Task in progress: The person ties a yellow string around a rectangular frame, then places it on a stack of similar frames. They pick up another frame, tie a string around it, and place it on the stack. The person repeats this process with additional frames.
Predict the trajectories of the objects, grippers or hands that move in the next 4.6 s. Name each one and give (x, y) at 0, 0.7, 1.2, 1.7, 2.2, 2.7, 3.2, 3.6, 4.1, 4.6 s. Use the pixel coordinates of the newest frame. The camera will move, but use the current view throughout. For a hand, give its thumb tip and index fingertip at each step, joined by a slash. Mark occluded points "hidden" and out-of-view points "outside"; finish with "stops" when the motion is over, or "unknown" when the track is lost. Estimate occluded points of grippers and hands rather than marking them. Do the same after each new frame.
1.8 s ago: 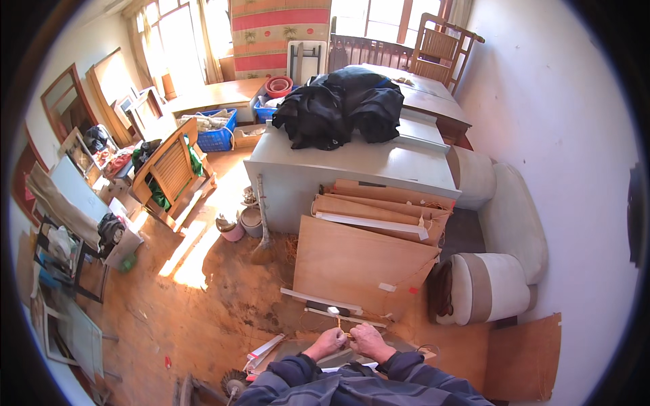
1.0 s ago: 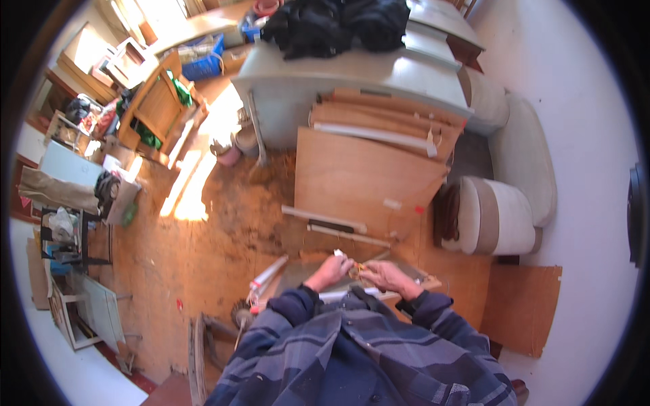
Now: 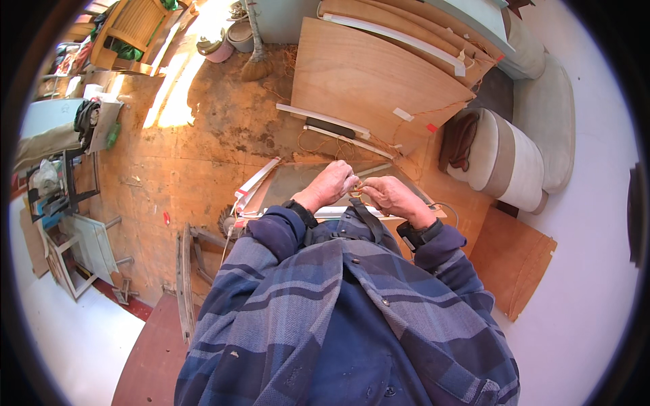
yellow twisted cord with white plug: (356, 187) (355, 189) (368, 179) (359, 182) (351, 182) (361, 171) stops
left hand: (356, 180)/(351, 179) (350, 179)/(345, 180) (360, 185)/(362, 189) (349, 191)/(354, 184) (342, 179)/(351, 176) (355, 179)/(356, 183) (359, 176)/(358, 174) (354, 172)/(353, 170) (356, 176)/(352, 174) (361, 176)/(359, 173)
right hand: (365, 190)/(364, 195) (368, 189)/(370, 189) (375, 159)/(372, 168) (410, 136)/(402, 138) (362, 184)/(358, 180) (365, 176)/(374, 176) (366, 171)/(368, 174) (362, 170)/(353, 170) (366, 160)/(357, 164) (353, 185)/(343, 159)

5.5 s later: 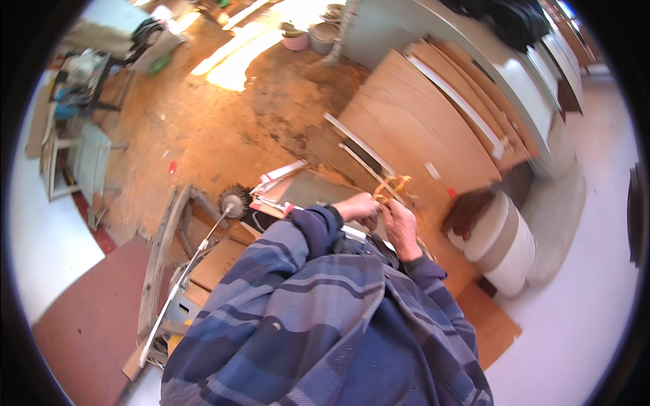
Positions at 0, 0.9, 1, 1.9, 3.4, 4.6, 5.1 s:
yellow twisted cord with white plug: (389, 189) (401, 197) (400, 199) (389, 209) (394, 213) (395, 210) (400, 203)
left hand: (381, 205)/(379, 214) (383, 204)/(377, 206) (382, 203)/(376, 205) (378, 208)/(373, 209) (372, 205)/(374, 202) (386, 193)/(386, 198) (380, 188)/(379, 194)
right hand: (384, 206)/(386, 207) (387, 206)/(388, 204) (386, 206)/(387, 203) (390, 209)/(395, 208) (385, 223)/(380, 212) (395, 214)/(387, 212) (431, 224)/(425, 218)

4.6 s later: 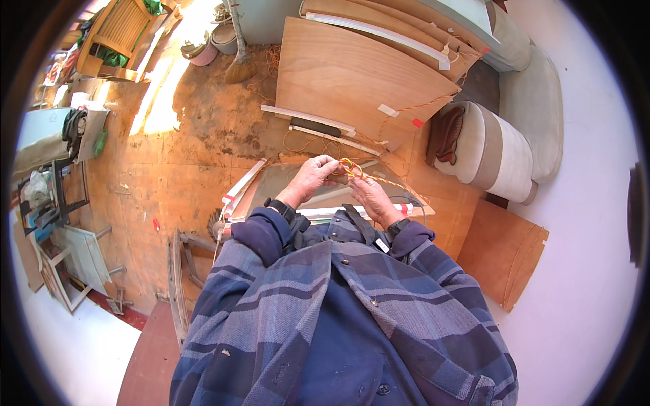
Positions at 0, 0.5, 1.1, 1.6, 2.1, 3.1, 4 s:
yellow twisted cord with white plug: (355, 173) (356, 164) (341, 172) (331, 180) (327, 184) (340, 176) (330, 182)
left hand: (336, 161)/(339, 166) (329, 159)/(331, 165) (328, 181)/(324, 198) (326, 182)/(321, 194) (325, 183)/(316, 189) (318, 180)/(323, 183) (325, 162)/(317, 184)
right hand: (358, 176)/(350, 177) (397, 172)/(390, 168) (348, 168)/(350, 166) (333, 179)/(327, 176) (326, 181)/(328, 180) (351, 171)/(349, 169) (332, 172)/(331, 171)

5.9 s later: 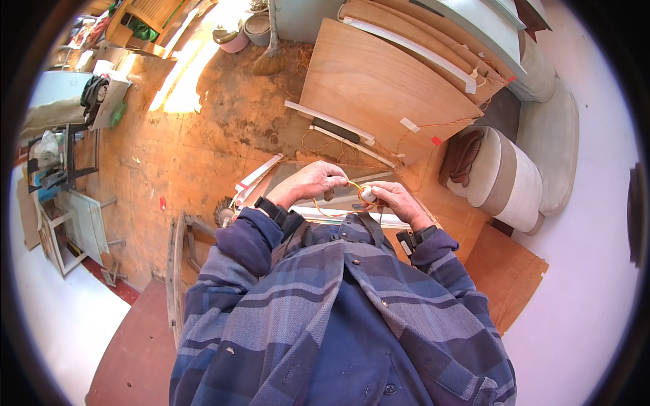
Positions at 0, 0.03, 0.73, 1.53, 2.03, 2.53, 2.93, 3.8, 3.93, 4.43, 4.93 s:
yellow twisted cord with white plug: (362, 193) (362, 194) (311, 160) (251, 182) (224, 191) (245, 204) (249, 202) (245, 192) (254, 194) (265, 178) (272, 176)
left hand: (347, 180)/(347, 187) (347, 182)/(347, 189) (185, 119)/(194, 117) (169, 177)/(174, 179) (196, 202)/(201, 205) (228, 213)/(222, 209) (246, 204)/(246, 205) (224, 192)/(225, 201) (229, 199)/(230, 207) (244, 187)/(252, 190) (245, 183)/(251, 187)
right hand: (374, 189)/(364, 190) (375, 189)/(364, 191) (384, 180)/(381, 193) (319, 194)/(318, 189) (250, 185)/(249, 183) (248, 193)/(249, 193) (252, 192)/(253, 190) (262, 198)/(262, 197) (266, 198)/(266, 198) (264, 199)/(265, 196) (259, 198)/(260, 200)

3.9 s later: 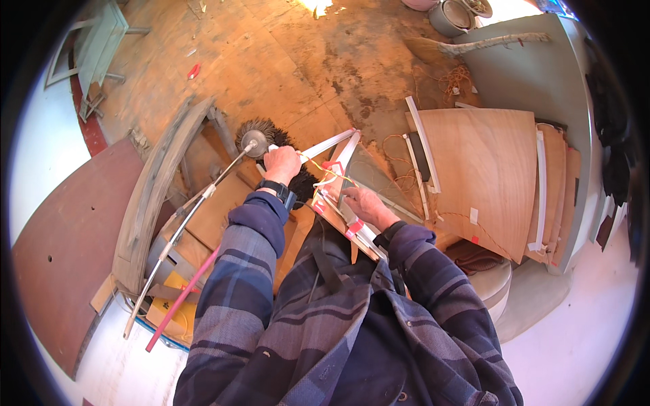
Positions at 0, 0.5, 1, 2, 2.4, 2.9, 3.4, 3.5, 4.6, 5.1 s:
yellow twisted cord with white plug: (329, 172) (357, 171) (365, 173) (356, 175) (371, 179) (382, 190) (373, 213) (375, 214) (363, 195) (364, 205)
left hand: (298, 154)/(289, 159) (328, 161)/(332, 169) (331, 156)/(331, 162) (319, 153)/(325, 157) (335, 155)/(342, 167) (350, 177)/(355, 162) (345, 191)/(354, 190) (343, 192)/(349, 194) (354, 195)/(352, 190) (350, 195)/(351, 195)
right hand: (348, 199)/(344, 193) (341, 193)/(341, 188) (335, 186)/(331, 185) (331, 186)/(335, 178) (339, 184)/(344, 178) (353, 204)/(356, 207) (388, 241)/(388, 246) (391, 243)/(390, 247) (355, 200)/(357, 198) (358, 205)/(357, 208)

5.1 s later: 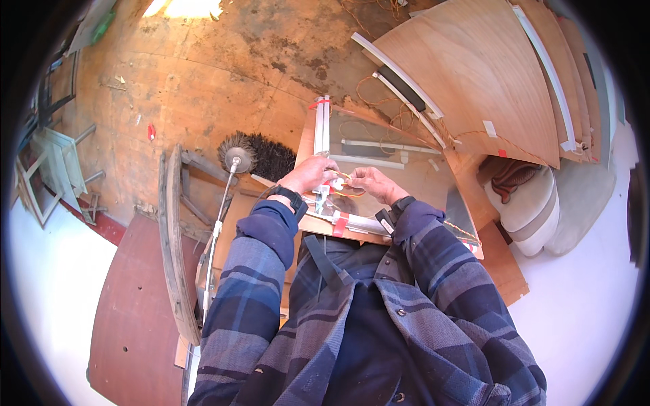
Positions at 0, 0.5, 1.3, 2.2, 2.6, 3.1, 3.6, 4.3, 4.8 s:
yellow twisted cord with white plug: (347, 186) (348, 186) (348, 179) (395, 194) (395, 194) (395, 194) (395, 194) (416, 200) (421, 198)
rectangular glass and wood frame with white strips: (386, 178) (386, 178) (386, 178) (386, 178) (401, 176) (388, 165) (401, 169) (389, 175) (389, 173)
left hand: (334, 176)/(336, 174) (329, 177)/(337, 171) (330, 168)/(323, 161) (256, 163)/(242, 156) (286, 169)/(290, 168) (261, 159)/(265, 156) (259, 154)/(266, 155) (277, 161)/(262, 179) (270, 157)/(254, 168)
right hand: (347, 182)/(348, 186) (356, 174)/(356, 178) (359, 169)/(362, 188) (403, 184)/(402, 180) (463, 223)/(470, 213) (511, 240)/(509, 236) (486, 223)/(485, 224) (472, 224)/(470, 228) (471, 221)/(468, 223)

